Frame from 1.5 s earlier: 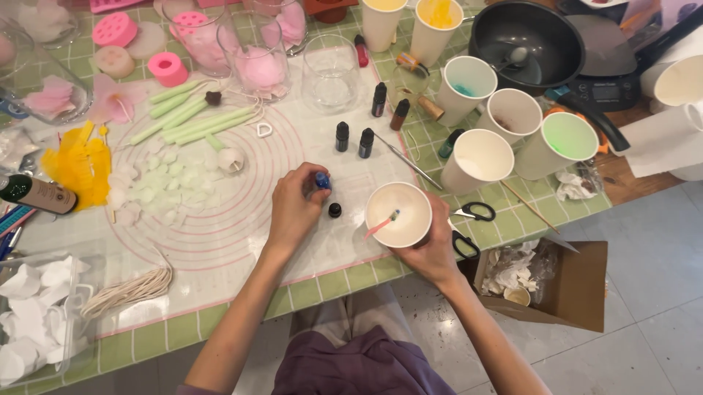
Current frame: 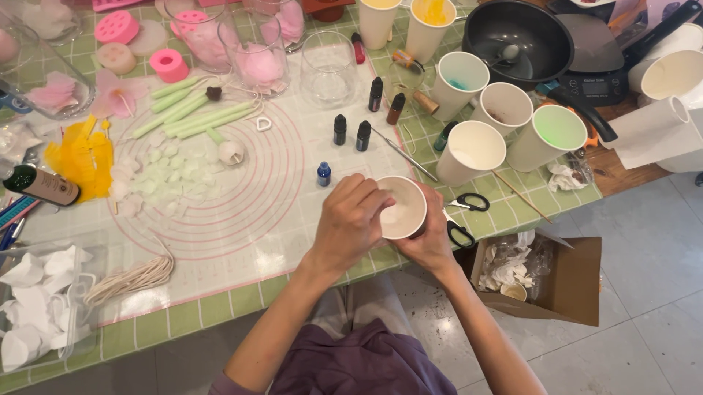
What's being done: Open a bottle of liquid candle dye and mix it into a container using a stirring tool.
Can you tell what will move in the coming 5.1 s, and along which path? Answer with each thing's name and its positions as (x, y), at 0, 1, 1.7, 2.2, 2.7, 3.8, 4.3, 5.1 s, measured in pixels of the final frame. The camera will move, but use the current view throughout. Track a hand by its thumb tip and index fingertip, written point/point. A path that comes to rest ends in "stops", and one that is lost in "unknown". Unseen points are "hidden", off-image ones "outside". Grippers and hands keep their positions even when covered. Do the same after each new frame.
pink stirring stick: hidden hidden (388, 197) (388, 197) (387, 217) (385, 213) hidden hidden
left hand: (386, 204)/(390, 202) (381, 218)/(387, 211) (384, 203)/(383, 196) (383, 206)/(386, 200) (381, 208)/(382, 204) (380, 217)/(381, 214) (378, 212)/(380, 208) (377, 211)/(383, 207)

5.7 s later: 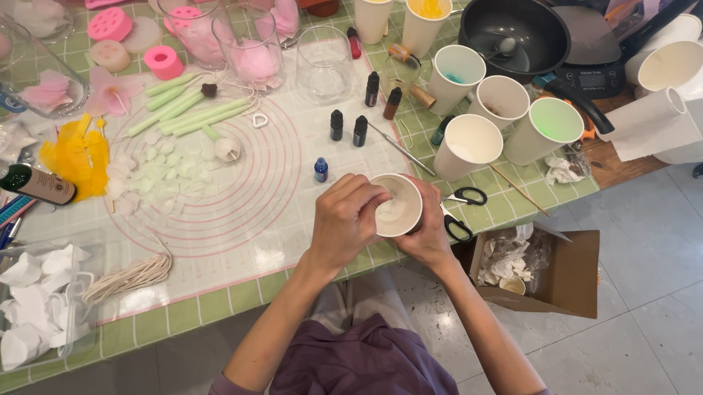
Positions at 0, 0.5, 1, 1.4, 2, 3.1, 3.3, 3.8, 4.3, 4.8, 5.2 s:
white paper cup of wax: (393, 205) (394, 206) (393, 206) (399, 182) (401, 174) stops
pink stirring stick: hidden (382, 194) (381, 199) (361, 184) (344, 164) (632, 232) (628, 236) (612, 233) (616, 214) (609, 225) (601, 228)
crumpled white tissue: (560, 169) (560, 169) (560, 169) (560, 169) (560, 169) (665, 226) (656, 228) (627, 222) (652, 225) (627, 219) (620, 219)
left hand: (377, 198)/(381, 193) (377, 200)/(378, 195) (371, 199)/(375, 196) (334, 171)/(340, 172) (308, 164)/(312, 160) (616, 231)/(618, 231) (611, 241)/(611, 243) (600, 253)/(601, 253) (592, 217)/(592, 213) (586, 232)/(580, 233) (577, 234)/(571, 237)
right hand: (380, 223)/(400, 180) (378, 227)/(401, 178) (377, 227)/(401, 180) (379, 217)/(430, 160) (577, 177)/(584, 162) (653, 234)/(635, 226) (649, 230)/(630, 226) (620, 220)/(606, 224) (648, 227)/(637, 223) (625, 220)/(612, 217) (618, 219)/(605, 221)

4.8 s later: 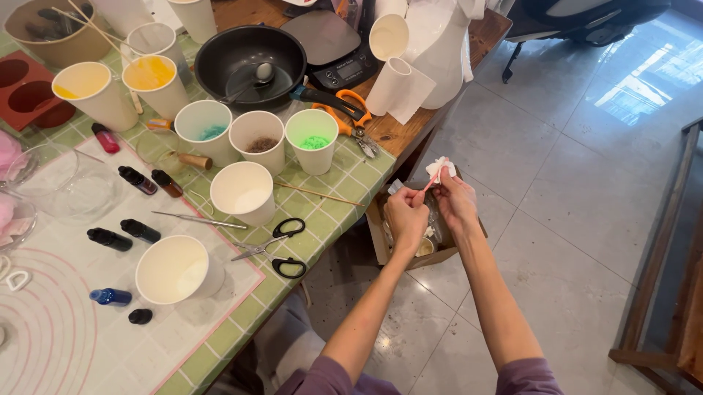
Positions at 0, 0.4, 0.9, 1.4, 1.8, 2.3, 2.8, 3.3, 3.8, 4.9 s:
white paper cup of wax: (177, 271) (177, 271) (177, 271) (177, 271) (177, 271) (177, 271) (177, 271) (164, 305) stops
pink stirring stick: (433, 180) (429, 186) (415, 169) (435, 178) (416, 166) (387, 205) (139, 281) (153, 293) (169, 312) hidden
crumpled white tissue: (440, 169) (442, 169) (448, 163) (450, 162) (454, 160) (409, 149) (340, 165) stops
left hand: (421, 195)/(419, 198) (415, 200)/(414, 205) (403, 181)/(403, 184) (417, 213)/(421, 200) (398, 185)/(403, 191) (366, 223)/(366, 222) (112, 299)/(108, 293) (143, 296)/(140, 285) (171, 315)/(166, 312) (179, 299)/(175, 296)
right hand: (446, 167)/(438, 169) (445, 167)/(439, 172) (456, 163)/(445, 163) (458, 160)/(451, 162) (460, 160)/(451, 163) (412, 152)/(415, 143) (358, 181)/(362, 173) (202, 308)/(195, 250) (200, 309)/(190, 258) (200, 309)/(189, 262)

